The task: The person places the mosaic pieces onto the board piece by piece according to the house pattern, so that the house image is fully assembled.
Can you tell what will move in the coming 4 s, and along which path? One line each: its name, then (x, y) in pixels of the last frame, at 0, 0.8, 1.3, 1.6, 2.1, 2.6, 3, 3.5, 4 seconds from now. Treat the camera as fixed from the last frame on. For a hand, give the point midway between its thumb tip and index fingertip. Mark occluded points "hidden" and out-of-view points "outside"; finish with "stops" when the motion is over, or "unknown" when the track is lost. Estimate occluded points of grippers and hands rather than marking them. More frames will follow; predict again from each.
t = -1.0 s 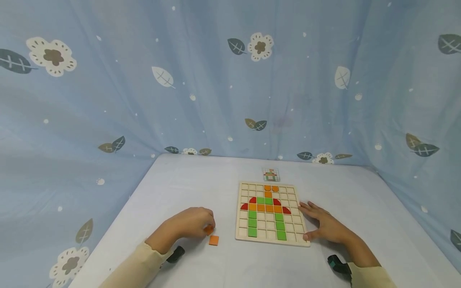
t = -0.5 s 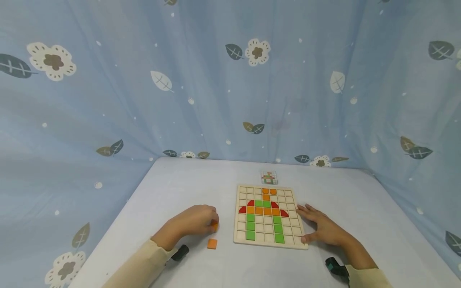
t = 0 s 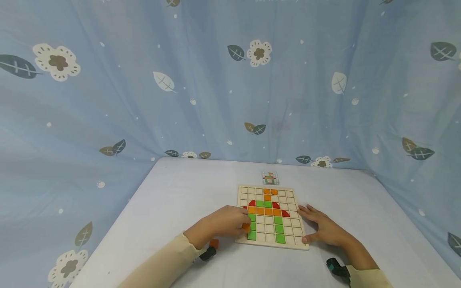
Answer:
orange square mosaic tile: (246, 228) (261, 236) (261, 237) (261, 237) (261, 237) (261, 237) (261, 237) (261, 237) hidden
orange square mosaic tile: (214, 243) (214, 243) (214, 243) (214, 243) (214, 243) (216, 242) (232, 235) (249, 223) (268, 232)
left hand: (244, 234) (262, 241) (250, 237) (231, 238) (215, 247) (216, 249) (231, 241) (250, 229) (268, 236)

